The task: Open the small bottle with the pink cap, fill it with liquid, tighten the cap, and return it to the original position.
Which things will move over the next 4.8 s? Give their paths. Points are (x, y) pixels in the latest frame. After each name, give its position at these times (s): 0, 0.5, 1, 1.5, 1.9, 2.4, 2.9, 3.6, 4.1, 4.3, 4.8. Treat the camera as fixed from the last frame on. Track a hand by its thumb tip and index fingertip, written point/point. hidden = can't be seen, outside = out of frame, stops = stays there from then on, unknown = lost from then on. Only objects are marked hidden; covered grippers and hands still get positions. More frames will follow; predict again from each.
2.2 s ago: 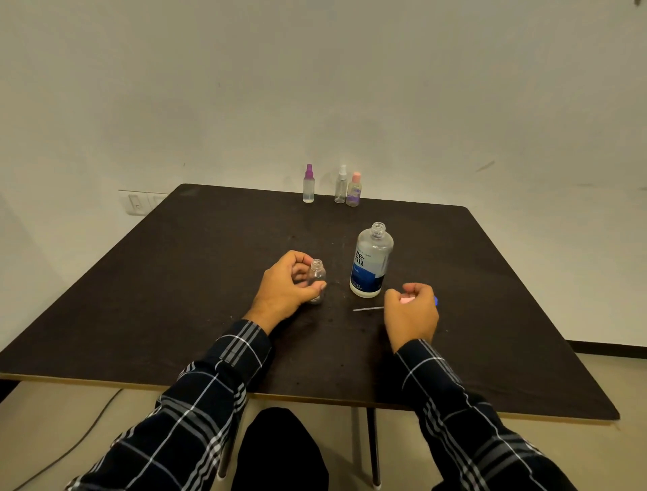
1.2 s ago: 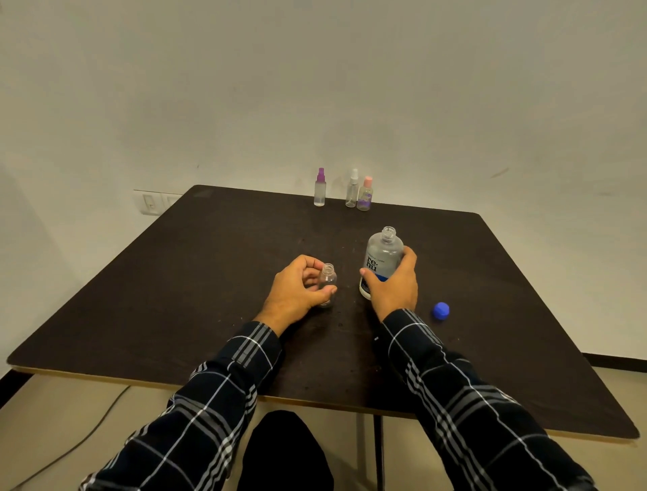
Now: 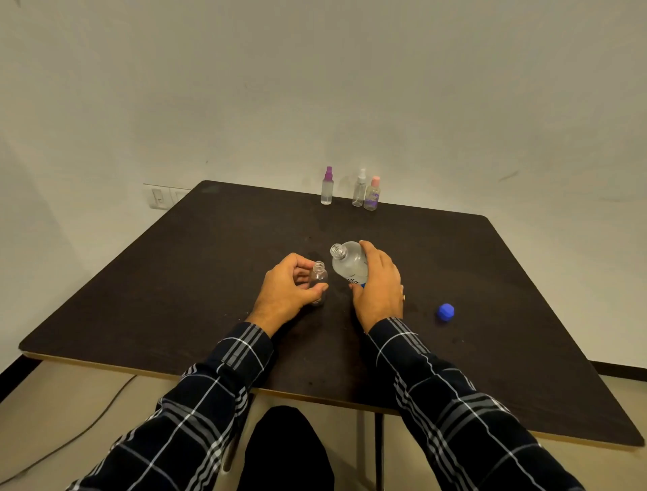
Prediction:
large clear bottle with blue label: (359, 265) (340, 267) (329, 268) (330, 263) (333, 259) (335, 256) stops
small clear bottle for pink sprayer: (317, 282) (300, 282) (289, 283) stops
left hand: (325, 288)/(316, 268) (307, 288)/(297, 269) (295, 289)/(286, 270) stops
right hand: (350, 286)/(363, 242) (337, 290)/(341, 243) (328, 287)/(326, 243) (330, 286)/(324, 240) (327, 281)/(322, 236) (334, 276)/(321, 231) stops

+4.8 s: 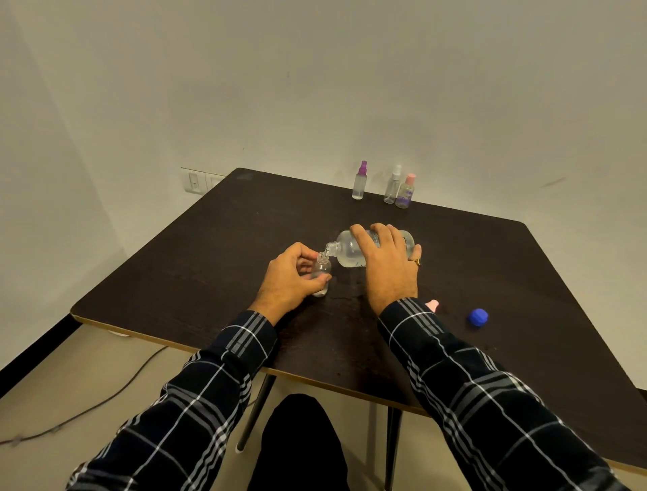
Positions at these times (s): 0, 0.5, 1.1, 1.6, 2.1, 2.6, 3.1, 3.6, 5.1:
large clear bottle with blue label: (370, 248) (370, 248) (370, 247) (369, 247) (369, 248) (367, 249) (385, 254) (401, 257) (401, 257)
pink spray cap with tube: (433, 306) (433, 306) (433, 306) (433, 306) (433, 306) (433, 306) (433, 306) hidden (376, 245)
right hand: (368, 269)/(357, 222) (371, 268)/(357, 223) (369, 268)/(356, 222) (370, 269)/(357, 223) (370, 269)/(357, 222) (367, 271)/(361, 226) (368, 266)/(395, 233) (389, 284)/(427, 252) (388, 251)/(383, 234)

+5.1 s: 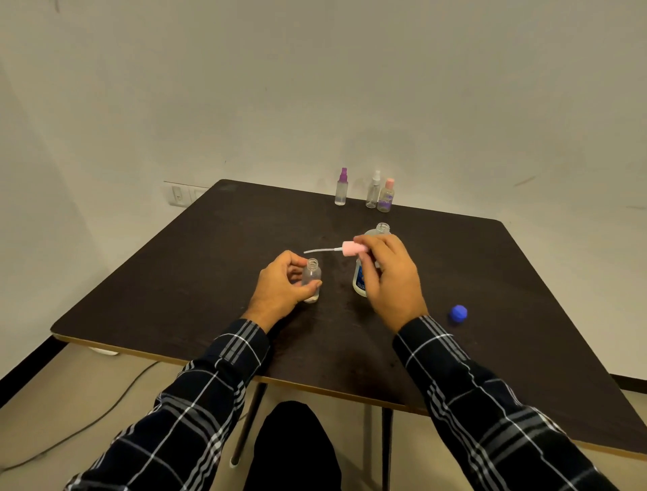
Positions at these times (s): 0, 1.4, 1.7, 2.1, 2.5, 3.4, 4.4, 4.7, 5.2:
small clear bottle for pink sprayer: (311, 280) (311, 282) (311, 282) (311, 281) (311, 283) (312, 282) (336, 260) (351, 236) (362, 218)
pink spray cap with tube: (353, 248) (311, 257) (314, 256) (312, 253) (315, 257) (315, 257) (340, 237) (355, 214) (369, 197)
left hand: (318, 285)/(309, 266) (318, 285)/(309, 267) (317, 284)/(309, 268) (317, 284)/(309, 268) (317, 284)/(310, 268) (315, 285)/(310, 268) (343, 261)/(335, 243) (355, 235)/(350, 218) (369, 215)/(361, 202)
right hand: (365, 253)/(359, 237) (315, 257)/(314, 253) (306, 257)/(319, 246) (304, 247)/(323, 263) (306, 263)/(317, 256) (310, 261)/(316, 253) (376, 274)/(404, 258) (377, 273)/(406, 258) (379, 260)/(408, 247)

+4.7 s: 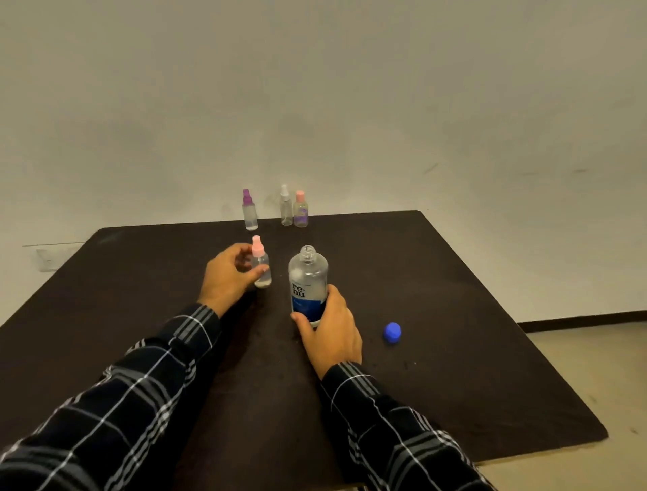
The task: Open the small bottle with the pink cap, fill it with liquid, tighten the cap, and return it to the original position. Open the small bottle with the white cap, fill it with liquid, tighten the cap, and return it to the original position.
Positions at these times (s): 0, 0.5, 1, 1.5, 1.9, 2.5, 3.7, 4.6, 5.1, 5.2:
small clear bottle for pink sprayer: (261, 270) (275, 243) (272, 231) (275, 221) (274, 217) (274, 213) (268, 215) stops
pink spray cap with tube: (258, 246) (275, 220) (269, 208) (273, 200) (271, 197) (270, 193) (265, 195) stops
small clear bottle for white sprayer: (286, 212) (286, 212) (286, 212) (286, 212) (286, 212) (286, 212) (265, 250) (246, 320) (240, 348) (240, 349)
white spray cap with tube: (284, 190) (284, 190) (284, 190) (284, 190) (284, 190) (284, 190) (263, 225) (240, 293) (238, 326) (237, 326)
left hand: (265, 269)/(256, 249) (281, 239)/(269, 225) (277, 226)/(267, 215) (279, 217)/(269, 205) (272, 215)/(268, 189) (267, 210)/(265, 185) (268, 221)/(264, 215) (252, 315)/(248, 284) (248, 359)/(248, 336) (249, 361)/(248, 335)
right hand: (295, 312)/(325, 283) (296, 293)/(327, 269) (294, 278)/(321, 257) (293, 274)/(322, 254) (294, 274)/(322, 253) (294, 274)/(321, 253) (295, 282)/(321, 260) (298, 348)/(334, 305) (218, 333)/(241, 325) (222, 333)/(244, 329)

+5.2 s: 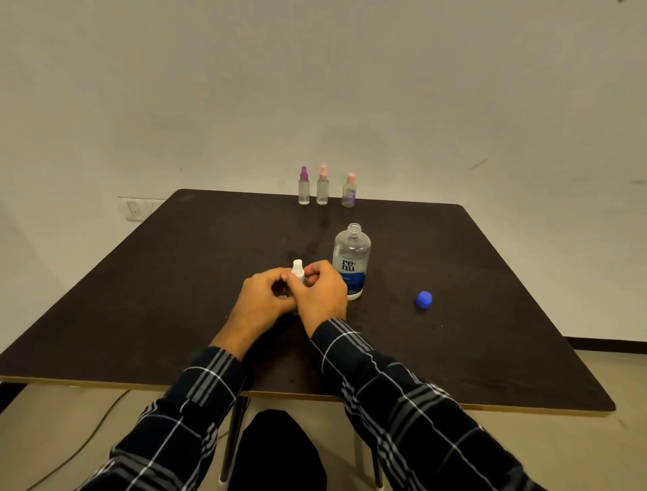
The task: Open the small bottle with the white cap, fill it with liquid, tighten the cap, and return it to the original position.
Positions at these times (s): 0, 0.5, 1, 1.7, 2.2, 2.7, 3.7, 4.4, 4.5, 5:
large clear bottle with blue label: (351, 262) (351, 262) (351, 262) (351, 262) (351, 262) (351, 262) (337, 253) (333, 261) (333, 259) (335, 254)
small clear bottle for white sprayer: (295, 291) (296, 291) (295, 290) (299, 293) (299, 290) (285, 281) stops
white spray cap with tube: (298, 268) (297, 268) (295, 269) (298, 267) (305, 248) (326, 303) (323, 318) stops
left hand: (304, 298)/(304, 278) (300, 296)/(303, 274) (302, 295)/(302, 272) (303, 297)/(303, 274) (302, 294)/(303, 271) (292, 281)/(289, 261) (292, 288)/(289, 266) stops
right hand: (287, 271)/(303, 271) (293, 274)/(303, 268) (297, 275)/(297, 258) (288, 278)/(298, 240) (303, 249)/(301, 242) (319, 301)/(332, 288) (321, 274)/(329, 232) (318, 279)/(311, 240) (320, 276)/(311, 238) (324, 267)/(308, 231)

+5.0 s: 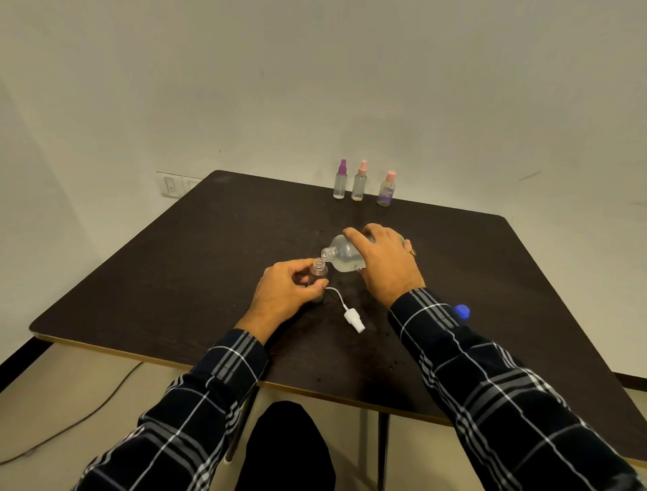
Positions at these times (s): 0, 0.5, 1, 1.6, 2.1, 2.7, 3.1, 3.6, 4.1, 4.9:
right hand: (360, 266)/(348, 227) (367, 262)/(347, 224) (367, 263)/(347, 224) (367, 263)/(346, 224) (365, 264)/(346, 224) (366, 263)/(346, 225) (364, 264)/(345, 225) (367, 262)/(346, 224) (365, 263)/(345, 224) (353, 270)/(364, 228)

